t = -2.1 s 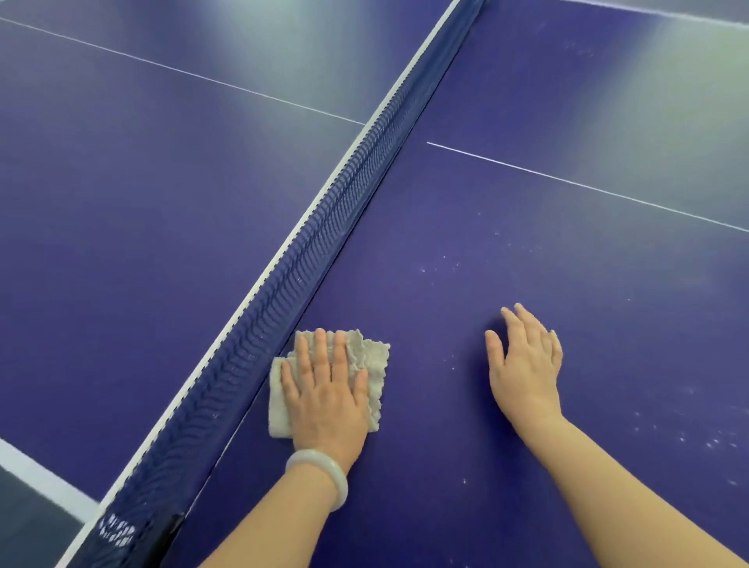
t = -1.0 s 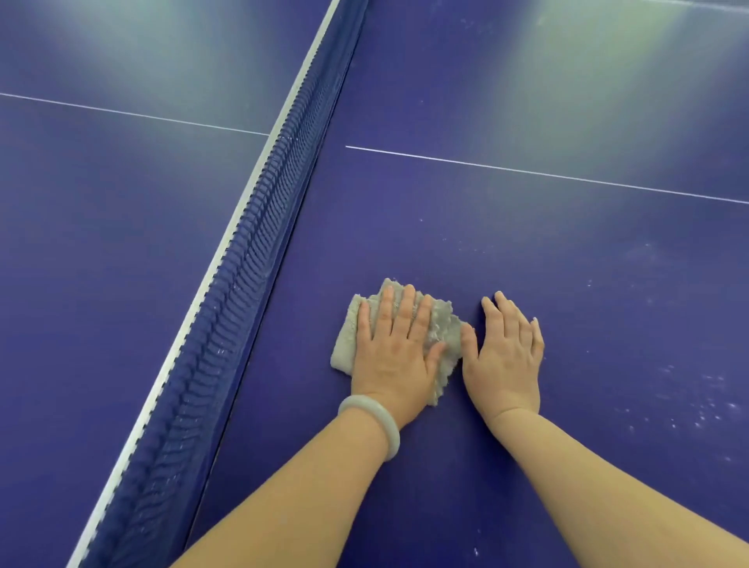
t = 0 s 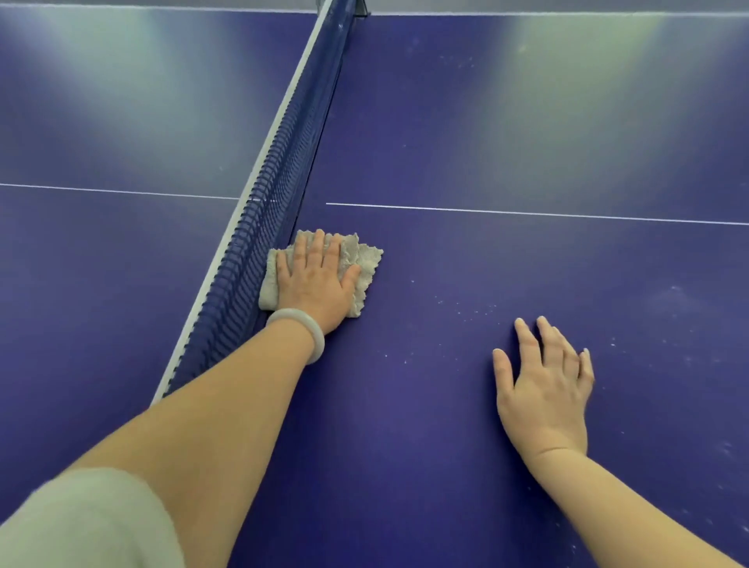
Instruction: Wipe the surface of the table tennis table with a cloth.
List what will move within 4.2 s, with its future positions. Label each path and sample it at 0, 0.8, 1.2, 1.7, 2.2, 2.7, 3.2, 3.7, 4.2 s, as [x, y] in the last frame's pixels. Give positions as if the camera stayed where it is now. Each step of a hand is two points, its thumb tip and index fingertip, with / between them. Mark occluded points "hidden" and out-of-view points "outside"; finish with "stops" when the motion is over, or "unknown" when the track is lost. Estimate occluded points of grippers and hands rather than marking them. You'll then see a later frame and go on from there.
grey cleaning cloth: [320, 274] [361, 237] [446, 313] [401, 366] [420, 439] [417, 496] [327, 430] [372, 475] [534, 484]
left hand: [351, 264]/[331, 233] [392, 228]/[371, 204] [473, 331]/[491, 297] [433, 382]/[445, 335] [455, 459]/[459, 401] [463, 511]/[450, 439] [368, 421]/[340, 371] [417, 479]/[400, 411] [591, 523]/[580, 446]
right hand: [503, 353]/[525, 324] [501, 351]/[523, 322] [505, 354]/[525, 330] [505, 352]/[527, 324] [507, 351]/[527, 323] [507, 350]/[527, 322] outside/[668, 537] outside/[667, 536] outside/[664, 530]

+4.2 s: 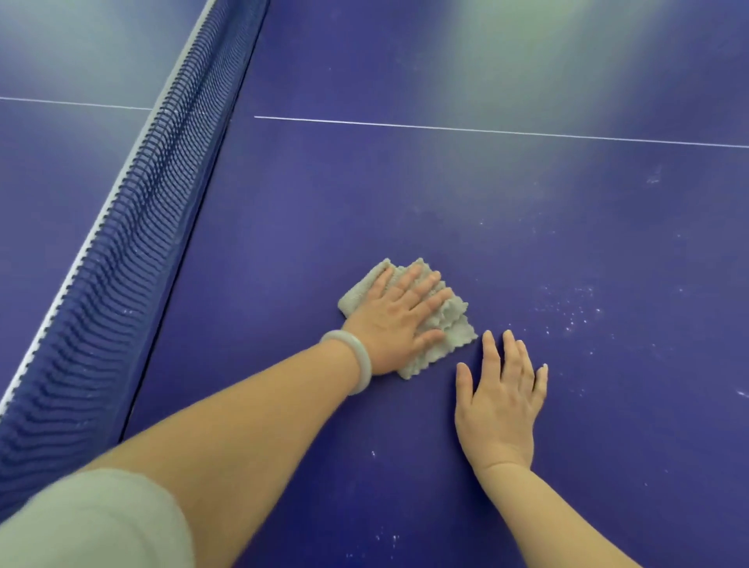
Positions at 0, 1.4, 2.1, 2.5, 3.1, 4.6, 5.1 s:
grey cleaning cloth: [407, 315] [236, 464] [334, 535] [264, 555] outside outside [347, 459]
left hand: [441, 331]/[444, 288] [272, 438]/[234, 395] [370, 518]/[335, 465] [299, 540]/[271, 477] [411, 561]/[383, 484] [184, 543]/[151, 503] [187, 543]/[156, 500]
right hand: [469, 363]/[494, 337] [525, 523]/[532, 465] [522, 517]/[532, 461] [518, 515]/[532, 461] [528, 510]/[534, 463] outside/[406, 521] [290, 462]/[287, 409]

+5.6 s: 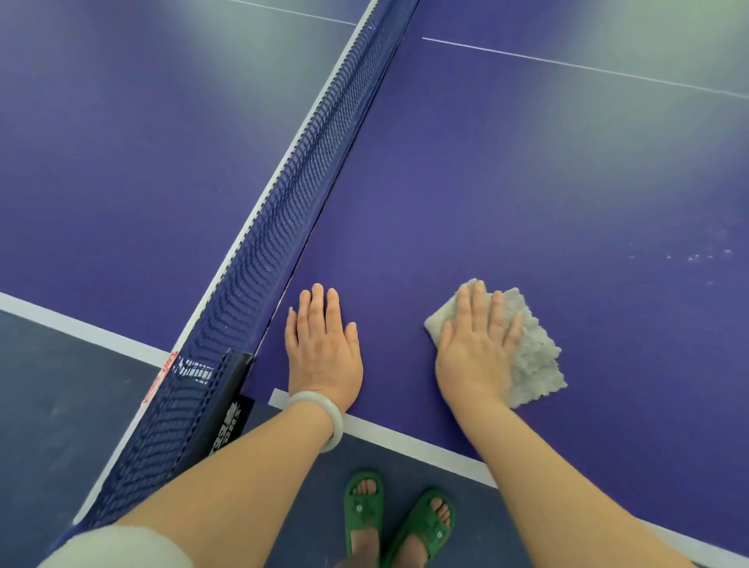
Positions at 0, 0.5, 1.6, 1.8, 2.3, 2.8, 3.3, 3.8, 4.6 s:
grey cleaning cloth: [497, 343] [589, 421] outside [694, 461] outside outside outside outside [720, 334]
left hand: [345, 325]/[324, 295] [417, 355]/[405, 314] [520, 377]/[484, 335] [510, 375]/[483, 335] [603, 385]/[560, 348] [604, 386]/[561, 348] [612, 386]/[559, 349] [613, 385]/[556, 352] [613, 385]/[555, 354]
right hand: [458, 322]/[476, 286] [543, 391]/[553, 352] [733, 453]/outside [641, 451]/[634, 399] outside outside outside [711, 323]/[722, 286] [677, 320]/[697, 279]

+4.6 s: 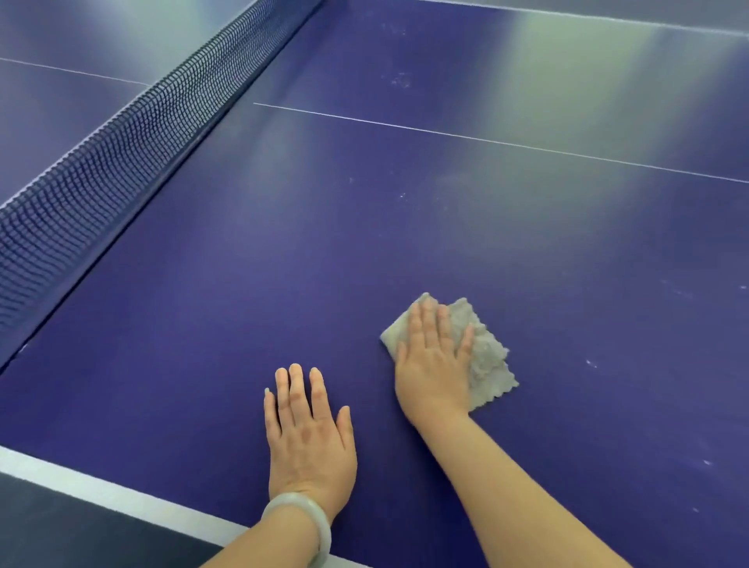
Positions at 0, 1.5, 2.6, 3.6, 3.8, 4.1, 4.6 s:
grey cleaning cloth: [449, 351] [591, 491] [680, 467] [593, 376] [574, 339] outside [735, 524]
left hand: [340, 410]/[308, 382] [340, 410]/[309, 372] [503, 423]/[454, 381] [508, 424]/[454, 380] [501, 421]/[453, 380] [503, 421]/[452, 381] [494, 423]/[449, 385]
right hand: [412, 341]/[430, 301] [543, 461]/[565, 413] [624, 466]/[619, 412] [552, 372]/[556, 331] [536, 341]/[530, 304] [714, 360]/[733, 338] [673, 516]/[669, 458]

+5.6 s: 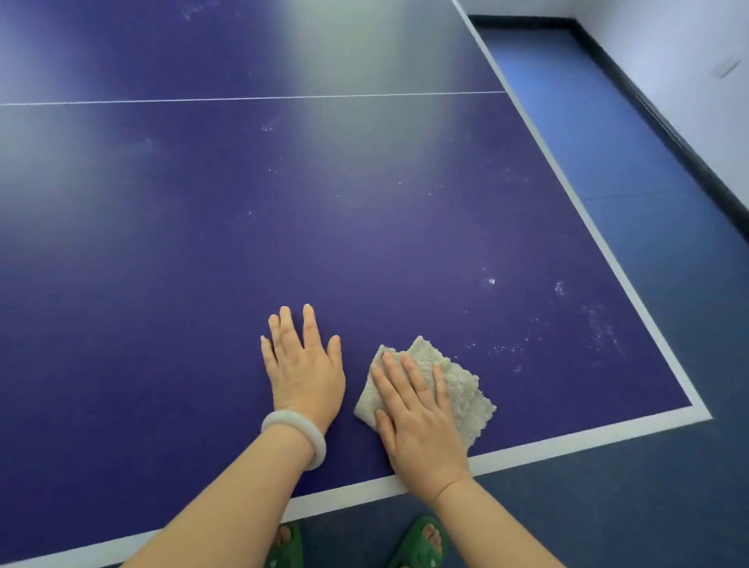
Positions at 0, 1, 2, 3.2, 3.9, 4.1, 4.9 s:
grey cleaning cloth: [425, 395] [460, 310] [420, 273] [583, 359] [666, 352] [627, 358] [654, 342]
left hand: [332, 337]/[299, 303] [353, 337]/[313, 310] [353, 337]/[313, 311] [348, 338]/[312, 311] [482, 324]/[444, 300] stops
right hand: [383, 409]/[379, 366] [432, 333]/[412, 301] [391, 275]/[396, 235] [549, 339]/[567, 311] [635, 358]/[616, 322] [593, 365]/[581, 328] [643, 356]/[616, 327]

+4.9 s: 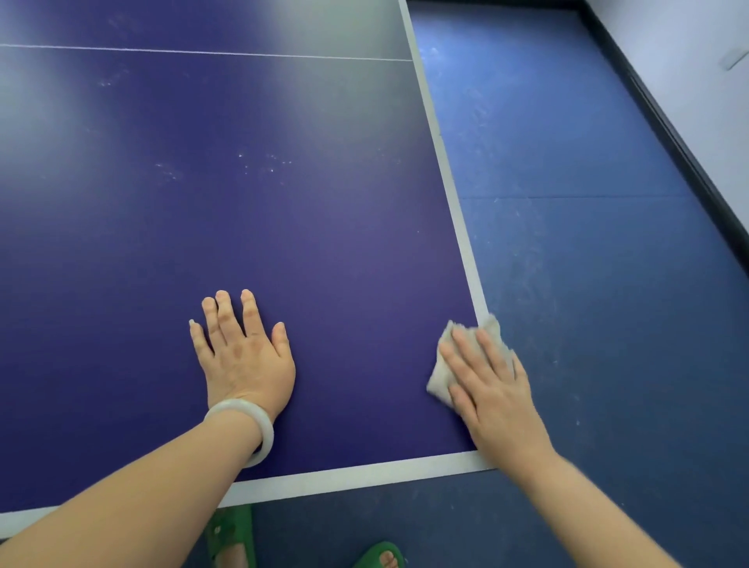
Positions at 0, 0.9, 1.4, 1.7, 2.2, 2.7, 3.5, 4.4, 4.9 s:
grey cleaning cloth: [474, 367] [453, 298] [430, 256] [357, 270] [405, 286] [449, 291] [345, 282] [415, 226] [377, 171]
left hand: [273, 326]/[237, 295] [274, 326]/[240, 294] [275, 326]/[239, 293] [274, 326]/[240, 295] [271, 327]/[241, 298] [274, 327]/[238, 295] [272, 326]/[237, 293] [245, 213]/[211, 194] [249, 207]/[217, 191]
right hand: [455, 382]/[440, 344] [429, 309]/[420, 276] [395, 256]/[392, 224] [313, 282]/[306, 249] [369, 285]/[369, 247] [426, 302]/[418, 266] [312, 300]/[298, 269] [386, 216]/[397, 187] [348, 180]/[340, 151]

